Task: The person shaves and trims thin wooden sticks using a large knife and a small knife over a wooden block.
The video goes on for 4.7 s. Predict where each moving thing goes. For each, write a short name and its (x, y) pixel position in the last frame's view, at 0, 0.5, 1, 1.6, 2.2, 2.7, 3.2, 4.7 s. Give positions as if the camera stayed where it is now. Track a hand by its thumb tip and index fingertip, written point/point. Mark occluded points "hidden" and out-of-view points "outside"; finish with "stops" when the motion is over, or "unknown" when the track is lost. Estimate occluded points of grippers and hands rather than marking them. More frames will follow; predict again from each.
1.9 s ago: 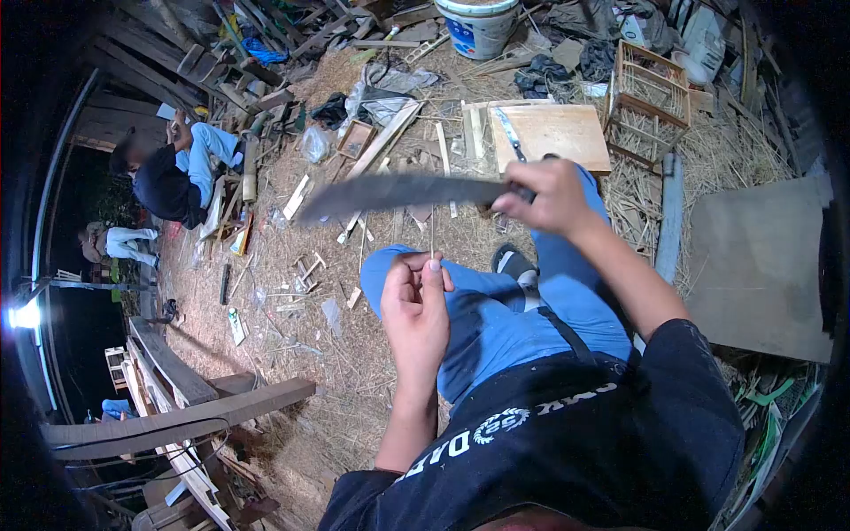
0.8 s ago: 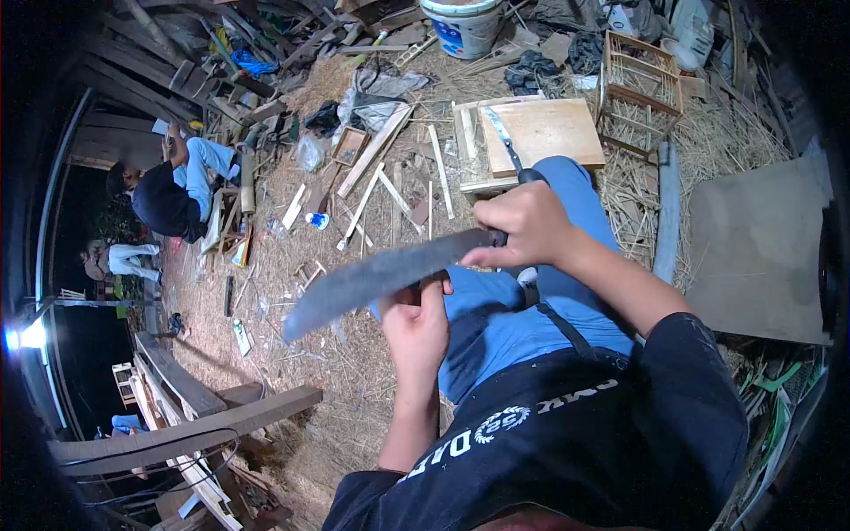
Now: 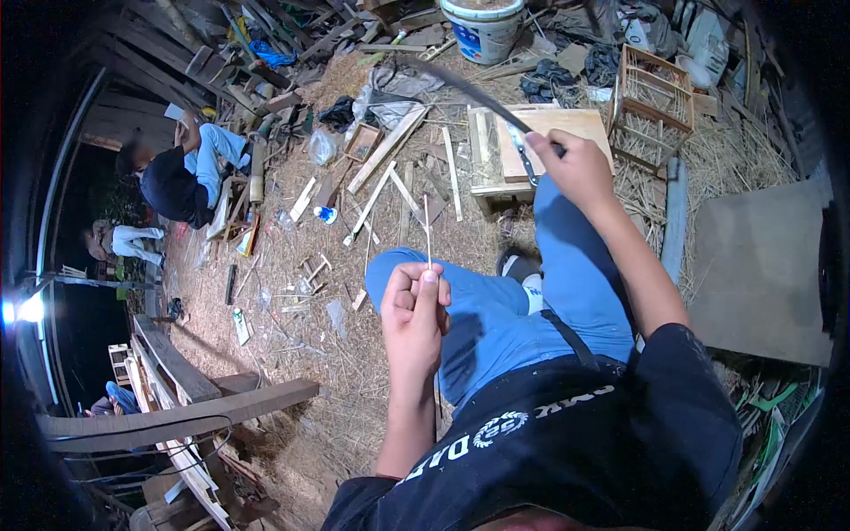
large machete-like knife with black handle: (489, 104) (522, 96) (462, 136) (534, 73) (572, 64) (582, 55) (567, 45) (546, 25)
thin wooden stick: (429, 252) (394, 242) (358, 231) (412, 221) (447, 192) (462, 180) (501, 182) (434, 151)
left hand: (429, 270)/(436, 268) (380, 234)/(384, 225) (336, 244)/(329, 235) (371, 259)/(366, 248) (352, 259)/(377, 243) (378, 242)/(398, 230) (447, 258)/(461, 273) (414, 274)/(433, 283)
right hand: (526, 140)/(549, 159) (567, 141)/(566, 185) (494, 209)/(499, 213) (503, 136)/(502, 152) (542, 115)/(548, 131) (551, 102)/(559, 122) (544, 104)/(550, 117) (586, 71)/(591, 80)

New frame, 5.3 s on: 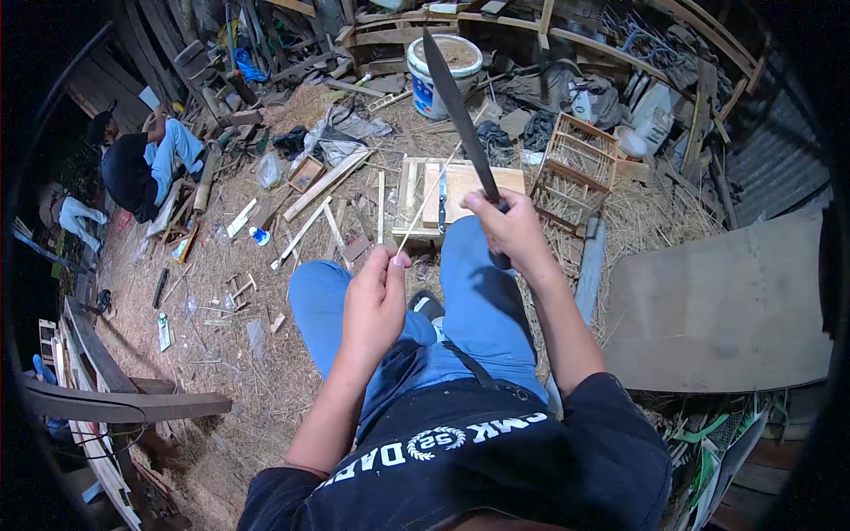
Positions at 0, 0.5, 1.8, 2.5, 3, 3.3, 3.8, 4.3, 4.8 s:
large machete-like knife with black handle: (469, 135) (503, 138) (380, 292) (325, 317) (333, 272) (327, 246) (315, 312) (363, 213) (400, 193)
thin wooden stick: (441, 175) (489, 198) (437, 200) (344, 227) (347, 224) (336, 251) (332, 250) (329, 269) (333, 276)
left hand: (398, 260)/(405, 266) (438, 283)/(446, 290) (397, 308)/(407, 313) (335, 331)/(347, 359) (334, 320)/(346, 331) (326, 336)/(342, 347) (319, 341)/(334, 353) (313, 344)/(328, 356) (314, 349)/(328, 359)
right hand: (470, 196)/(471, 209) (479, 205)/(488, 214) (449, 324)/(478, 302) (389, 335)/(418, 308) (391, 301)/(429, 283) (376, 288)/(422, 279) (364, 324)/(407, 305) (412, 253)/(439, 251) (432, 230)/(458, 238)

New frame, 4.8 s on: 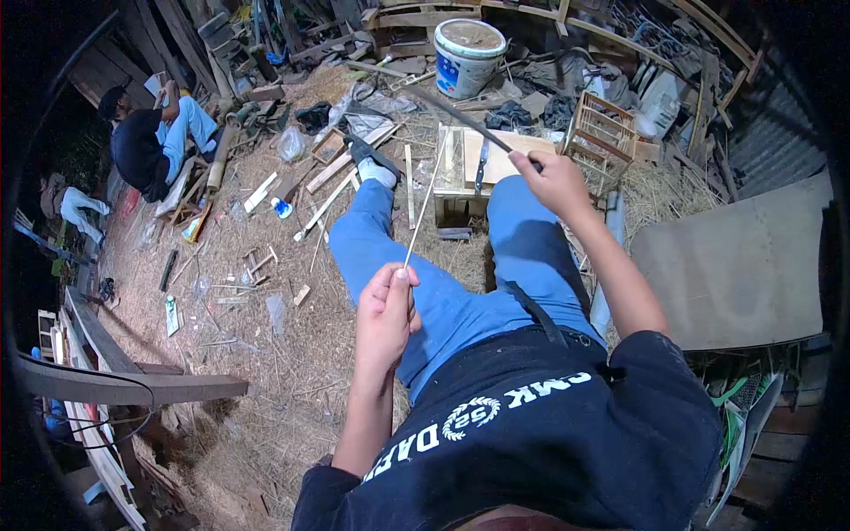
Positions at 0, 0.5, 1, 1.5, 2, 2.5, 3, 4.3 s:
large machete-like knife with black handle: (478, 127) (493, 103) (510, 147) (478, 148) (454, 143) (452, 146) (452, 146) (533, 172)
thin wooden stick: (430, 186) (465, 163) (456, 169) (422, 146) (411, 145) (411, 157) (419, 158) (499, 164)
small knife with black handle: (482, 163) (482, 163) (482, 163) (482, 163) (471, 154) (460, 145) (459, 146) (457, 154)
left hand: (402, 267)/(415, 281) (435, 225)/(445, 235) (439, 204)/(438, 207) (414, 201)/(415, 204) (412, 195)/(410, 195) (416, 196)/(414, 196) (419, 194)/(417, 194) (459, 175)/(456, 178)
right hand: (513, 158)/(528, 173) (509, 132)/(512, 161) (496, 162)/(501, 170) (470, 172)/(488, 176) (457, 170)/(468, 171) (457, 171)/(469, 171) (460, 171)/(471, 168) (541, 189)/(535, 199)

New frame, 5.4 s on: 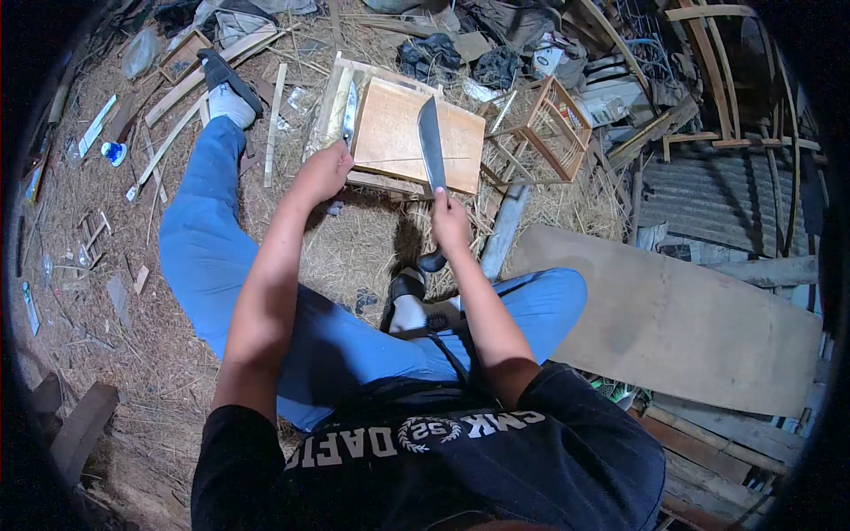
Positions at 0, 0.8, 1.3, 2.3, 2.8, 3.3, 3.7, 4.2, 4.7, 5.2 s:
large machete-like knife with black handle: (434, 166) (439, 173) (418, 172) (418, 175) (404, 175) (414, 172) (418, 170) (443, 175) (419, 177) (396, 180)
right hand: (441, 190)/(437, 210) (444, 200)/(440, 216) (425, 196)/(423, 218) (426, 202)/(422, 217) (416, 204)/(413, 223) (419, 198)/(415, 219) (422, 195)/(414, 217) (440, 198)/(429, 220) (420, 203)/(412, 219) (400, 208)/(394, 226)

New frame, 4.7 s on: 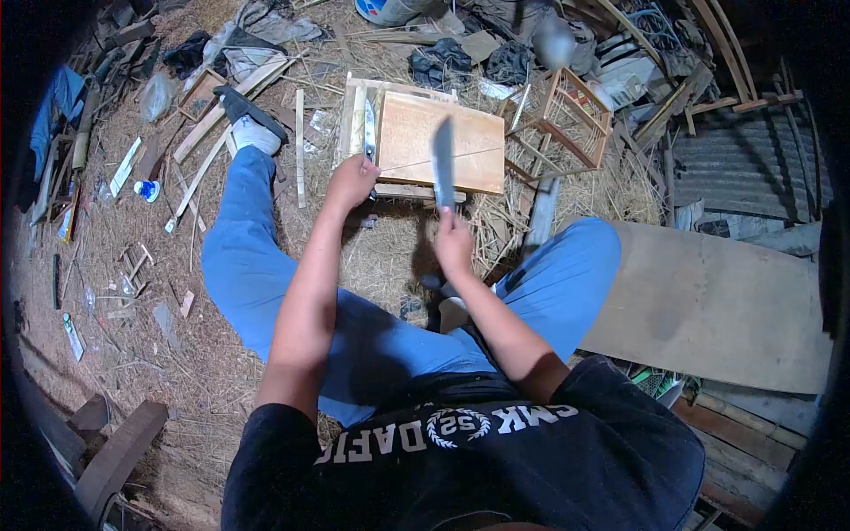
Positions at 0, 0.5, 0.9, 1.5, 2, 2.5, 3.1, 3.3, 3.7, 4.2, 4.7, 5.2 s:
large machete-like knife with black handle: (444, 183) (422, 189) (457, 186) (435, 170) (395, 179) (393, 178) (393, 178) (398, 180) (424, 187) (506, 177) (493, 154) (579, 182)
thin wooden stick: (436, 159) (438, 159) (438, 158) (439, 156) (441, 158) (444, 160) (449, 157) (446, 157) (443, 159) (440, 158) (408, 122) (457, 171)
left hand: (378, 171)/(369, 173) (377, 171)/(369, 172) (377, 170)/(369, 173) (378, 170)/(371, 174) (381, 172)/(373, 177) (375, 170)/(370, 178) (375, 170)/(373, 178) (376, 171)/(373, 177) (378, 170)/(375, 177) (377, 169)/(375, 176) (347, 181)/(354, 191) (342, 347)/(356, 347)
right hand: (447, 207)/(442, 224) (428, 215)/(426, 233) (455, 209)/(447, 230) (440, 213)/(447, 195) (423, 236)/(413, 196) (409, 220)/(409, 188) (411, 214)/(410, 185) (419, 215)/(418, 187) (438, 221)/(441, 193) (501, 210)/(510, 193) (498, 193)/(478, 182) (529, 224)/(485, 194)

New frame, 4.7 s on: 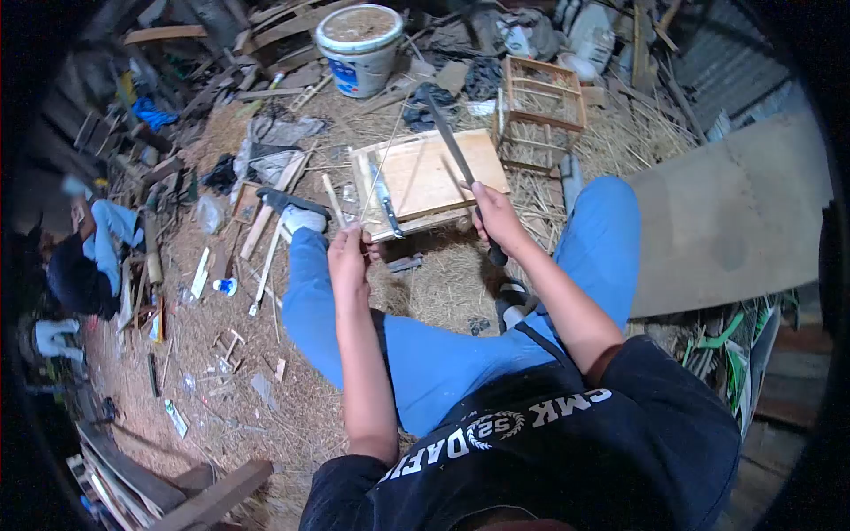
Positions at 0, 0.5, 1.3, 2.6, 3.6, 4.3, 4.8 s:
large machete-like knife with black handle: (460, 159) (435, 139) (404, 253) (357, 435) (392, 425) (380, 427) (375, 429)
thin wooden stick: (381, 166) (346, 177) (372, 316) (319, 375) (376, 369) (362, 358) (374, 374)
left hand: (356, 224)/(363, 229) (337, 315)/(351, 317) (383, 416)/(399, 407) (377, 446)/(392, 448) (403, 447)/(422, 455) (402, 439)/(412, 441) (409, 445)/(416, 447)
right hand: (476, 187)/(462, 187) (407, 185)/(390, 183) (366, 314)/(366, 312) (429, 441)/(446, 381) (448, 418)/(485, 364) (442, 423)/(477, 371) (443, 425)/(484, 369)

